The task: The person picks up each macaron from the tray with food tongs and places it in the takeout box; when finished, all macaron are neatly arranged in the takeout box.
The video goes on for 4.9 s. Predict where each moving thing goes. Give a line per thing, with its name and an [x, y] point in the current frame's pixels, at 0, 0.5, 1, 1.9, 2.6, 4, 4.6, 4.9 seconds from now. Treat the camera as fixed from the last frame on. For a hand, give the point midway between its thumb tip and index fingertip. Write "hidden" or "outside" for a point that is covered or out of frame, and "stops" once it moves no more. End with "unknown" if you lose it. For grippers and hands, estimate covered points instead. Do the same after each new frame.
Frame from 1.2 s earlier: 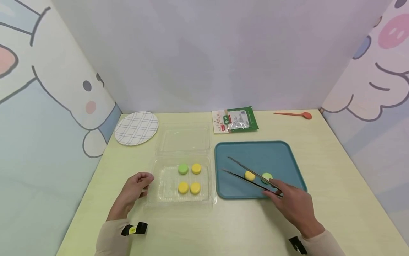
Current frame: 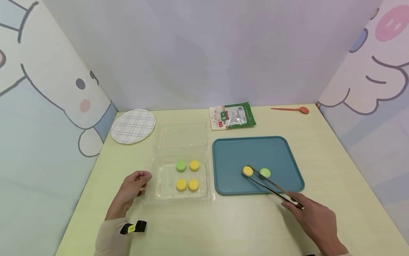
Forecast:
metal food tongs: [273, 188] [271, 185] [264, 181] [235, 171] [212, 173] [189, 169] stops
yellow macaron: [247, 171] [245, 168] [237, 165] [208, 161] [186, 167] [166, 168] stops
right hand: [289, 203] [286, 199] [280, 195] [250, 184] [227, 181] [198, 177] [199, 175] [202, 176]

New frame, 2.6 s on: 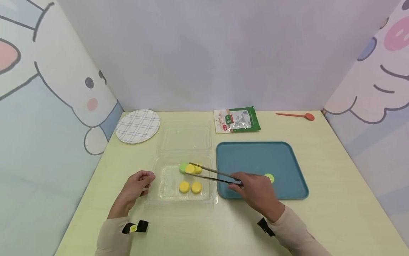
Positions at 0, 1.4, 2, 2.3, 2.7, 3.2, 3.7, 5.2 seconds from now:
metal food tongs: [216, 176] [193, 171] [193, 172] [195, 171] [202, 170] [217, 172] [236, 175] [275, 184]
yellow macaron: [190, 169] [169, 169] stops
right hand: [231, 185] [201, 179] [202, 178] [205, 178] [214, 178] [230, 181] [249, 186] [289, 199]

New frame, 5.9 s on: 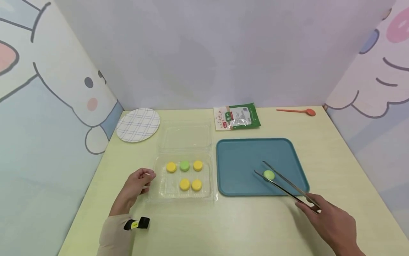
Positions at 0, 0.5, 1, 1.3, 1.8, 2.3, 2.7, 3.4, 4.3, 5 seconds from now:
metal food tongs: [290, 188] [294, 192] [295, 193] [296, 194] [292, 190] [281, 179] [269, 173] [245, 167] [213, 176] [195, 179]
green macaron: [269, 175] [269, 175] [268, 175] [268, 174] [263, 171] [253, 162] [241, 159] [217, 155] [186, 172] [172, 180]
right hand: [304, 204] [310, 208] [313, 209] [313, 210] [307, 204] [299, 193] [282, 186] [261, 178] [228, 185] [208, 187]

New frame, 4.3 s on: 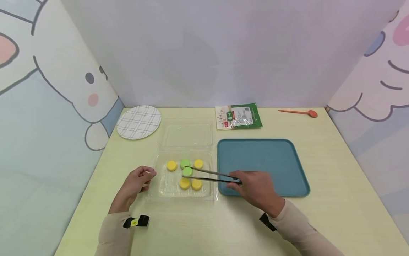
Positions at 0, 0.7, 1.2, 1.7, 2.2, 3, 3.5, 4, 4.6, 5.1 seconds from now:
metal food tongs: [214, 176] [196, 179] [192, 179] [194, 180] [193, 179] [215, 173] [228, 170] [251, 168] [276, 170] [295, 171]
green macaron: [187, 171] [172, 178] [170, 180] stops
right hand: [229, 185] [209, 186] [204, 187] [205, 187] [206, 186] [229, 182] [243, 181] [264, 180] [289, 185] [309, 187]

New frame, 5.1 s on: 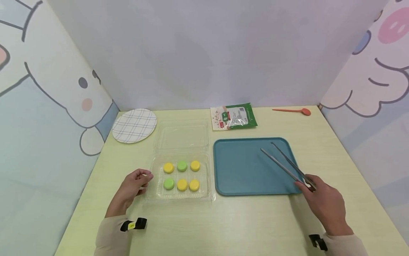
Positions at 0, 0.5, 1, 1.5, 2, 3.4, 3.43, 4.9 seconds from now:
metal food tongs: [290, 168] [304, 163] [311, 163] [311, 165] [311, 167] stops
left hand: [149, 176] [149, 176] [149, 177] [149, 177] [149, 177] [152, 141] [152, 141] [147, 140]
right hand: [304, 183] [318, 178] [324, 175] [317, 178] [317, 182] [211, 133] [211, 133] [209, 130]

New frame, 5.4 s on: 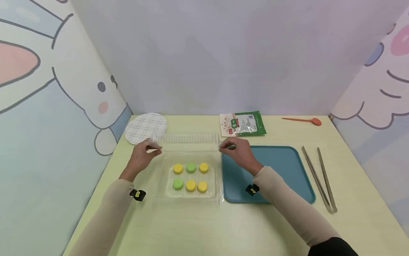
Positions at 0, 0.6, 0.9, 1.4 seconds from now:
clear plastic hinged takeout box: [190, 169] [190, 176] stops
left hand: [158, 151] [156, 163] [155, 168] [153, 181]
right hand: [220, 150] [222, 168] [221, 172] [221, 184]

